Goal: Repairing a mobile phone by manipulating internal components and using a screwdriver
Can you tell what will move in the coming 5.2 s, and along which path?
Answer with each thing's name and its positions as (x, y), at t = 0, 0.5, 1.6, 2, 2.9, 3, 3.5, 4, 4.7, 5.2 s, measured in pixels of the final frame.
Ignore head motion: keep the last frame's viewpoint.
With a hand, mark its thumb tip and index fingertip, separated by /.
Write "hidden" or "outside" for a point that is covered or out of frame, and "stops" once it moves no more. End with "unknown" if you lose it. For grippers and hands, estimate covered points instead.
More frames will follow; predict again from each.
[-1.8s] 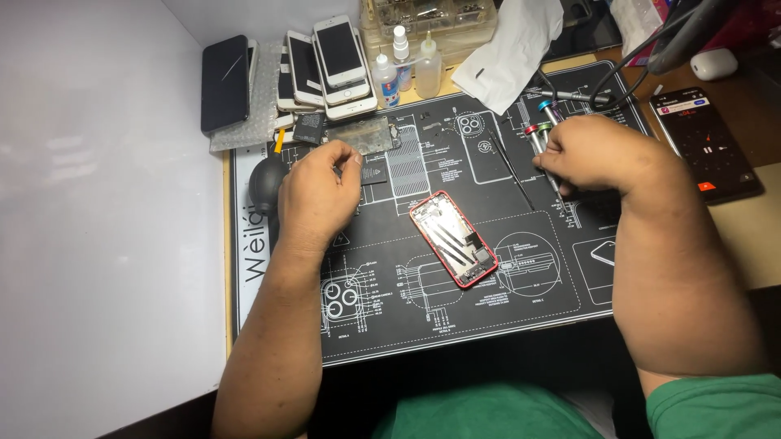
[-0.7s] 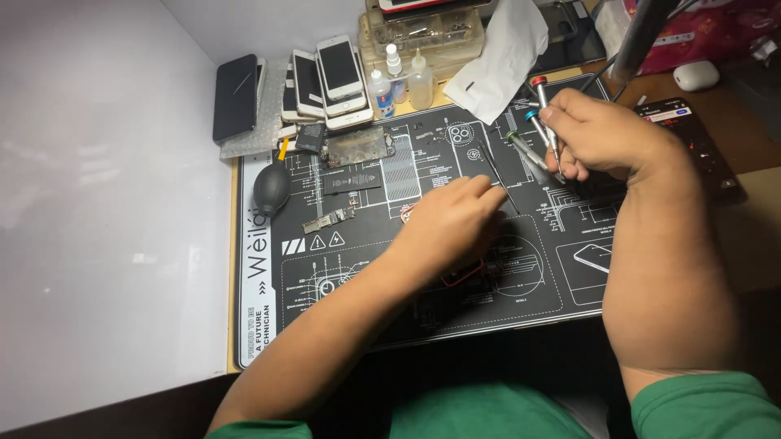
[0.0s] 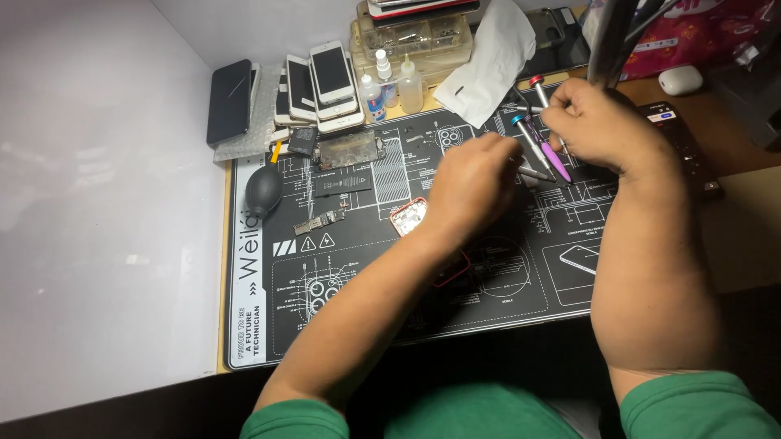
red-capped silver screwdriver: (547, 111) (506, 96) (517, 99) (494, 111) (501, 111) (500, 113) (499, 115) (480, 122) stops
green-capped silver screwdriver: (527, 172) (507, 164) hidden hidden hidden hidden hidden hidden hidden hidden
left hand: (516, 165)/(512, 161) (374, 156)/(379, 152) (376, 161)/(381, 157) stops
right hand: (553, 115)/(558, 127) (481, 107)/(491, 107) (499, 109)/(513, 119) (474, 116)/(487, 124) (485, 120)/(493, 120) (484, 123)/(492, 121) (485, 125)/(487, 127) (463, 130)/(470, 130) (469, 121)/(475, 123) (467, 130)/(474, 129)

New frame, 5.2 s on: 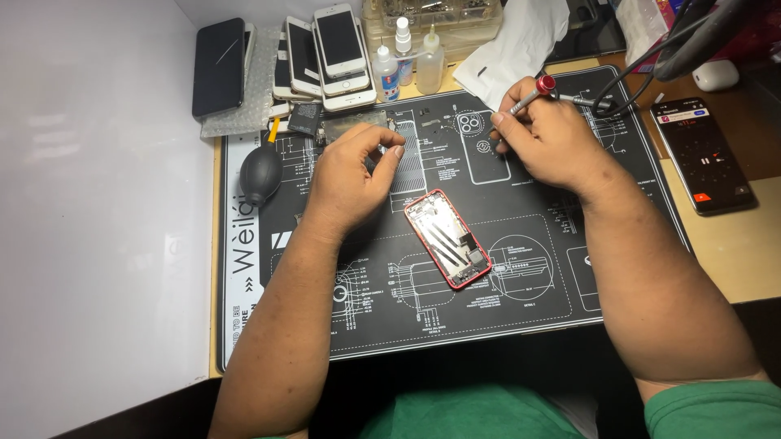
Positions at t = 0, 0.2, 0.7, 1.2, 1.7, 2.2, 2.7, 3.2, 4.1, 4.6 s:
red-capped silver screwdriver: (517, 107) (511, 115) (509, 118) (517, 106) (498, 124) (495, 127) (495, 128) (495, 137) (495, 135) (524, 115)
left hand: (397, 151)/(402, 148) (396, 149)/(404, 146) (396, 149)/(402, 146) (404, 155)/(405, 149) (431, 172)/(430, 160) (432, 166)/(436, 163) stops
right hand: (497, 117)/(504, 117) (494, 127)/(499, 125) (492, 131)/(497, 124) (491, 119)/(499, 122) (468, 132)/(470, 135) (469, 134)/(469, 134) (470, 137)/(470, 134) (470, 149)/(470, 138) (469, 148)/(472, 138) (493, 126)/(503, 119)

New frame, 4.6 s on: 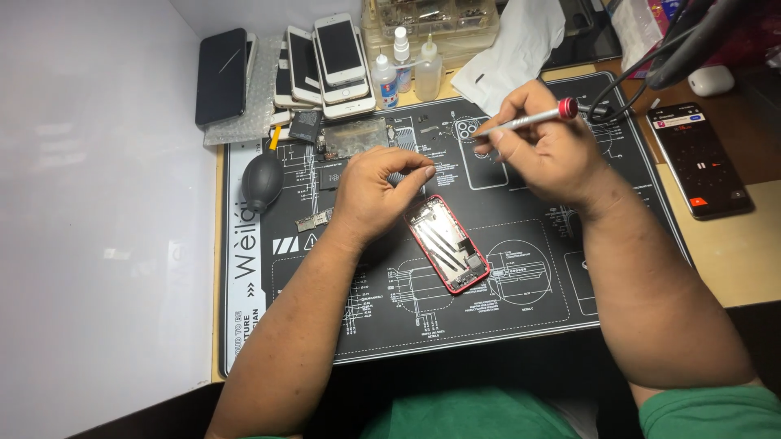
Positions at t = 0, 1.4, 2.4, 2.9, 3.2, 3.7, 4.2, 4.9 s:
red-capped silver screwdriver: (521, 122) (536, 114) stops
left hand: (429, 169)/(433, 166) (459, 174)/(464, 165) (454, 159)/(452, 160) (468, 159)/(459, 163) (456, 163)/(461, 164) (437, 152)/(431, 151) (468, 180)/(477, 164) (475, 177)/(482, 151)
right hand: (490, 133)/(500, 126) (519, 135)/(523, 126) (517, 127)/(519, 128) (514, 129)/(521, 124) (511, 131)/(519, 129) (521, 139)/(524, 130) (523, 134)/(526, 127) (517, 132)/(521, 126)

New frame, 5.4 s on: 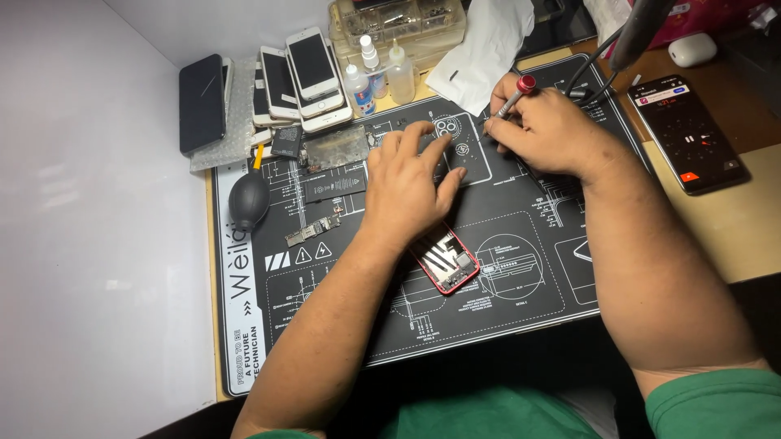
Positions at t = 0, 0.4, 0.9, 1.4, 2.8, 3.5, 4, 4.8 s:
left hand: (462, 172)/(450, 137) (478, 175)/(467, 139) (484, 185)/(457, 134) (481, 191)/(453, 136) (452, 191)/(442, 177) (482, 188)/(474, 154) (474, 193)/(464, 169) (439, 153)/(450, 143)

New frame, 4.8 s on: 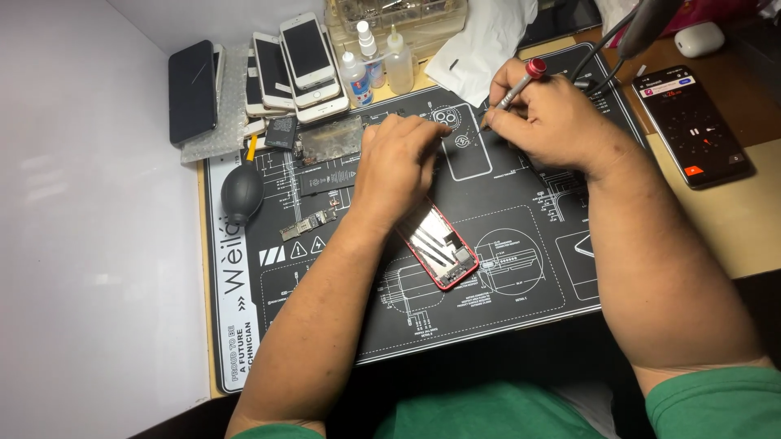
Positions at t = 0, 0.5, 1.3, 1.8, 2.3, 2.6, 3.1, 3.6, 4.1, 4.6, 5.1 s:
red-capped silver screwdriver: (509, 96) (492, 104) (511, 99) (506, 103) (508, 91) (493, 103) (485, 109) (483, 109) (494, 122) (453, 243) (443, 238)
left hand: (438, 145)/(449, 135) (437, 163)/(435, 141) (370, 121)/(370, 125) (406, 139)/(408, 138) (431, 140)/(424, 141) (436, 144)/(427, 147) (435, 147)/(426, 150) (440, 149)/(426, 150) (394, 167)/(385, 171) (403, 204)/(395, 204) (406, 203)/(397, 203)
right hand: (491, 118)/(499, 108) (471, 119)/(481, 113) (494, 120)/(504, 119) (490, 123)/(498, 119) (480, 103)/(491, 97) (466, 111)/(473, 108) (459, 118)/(470, 117) (457, 121)/(469, 119) (459, 131)/(468, 124) (456, 250)/(448, 231) (453, 245)/(447, 229)

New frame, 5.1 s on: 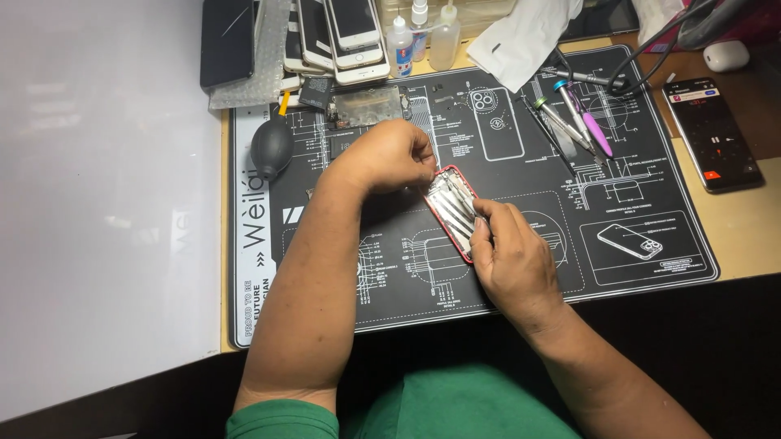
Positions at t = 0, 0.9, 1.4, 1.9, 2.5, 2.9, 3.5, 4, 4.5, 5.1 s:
left hand: (434, 178)/(424, 178) (432, 178)/(425, 176) (433, 179)/(425, 179) (434, 181)/(427, 179) (435, 183)/(426, 180) (430, 166)/(433, 167) (443, 180)/(445, 169) stops
right hand: (483, 221)/(477, 206) (473, 218)/(469, 207) (463, 211)/(475, 210) (460, 210)/(470, 210) (467, 210)/(472, 211) (476, 210)/(476, 207) stops

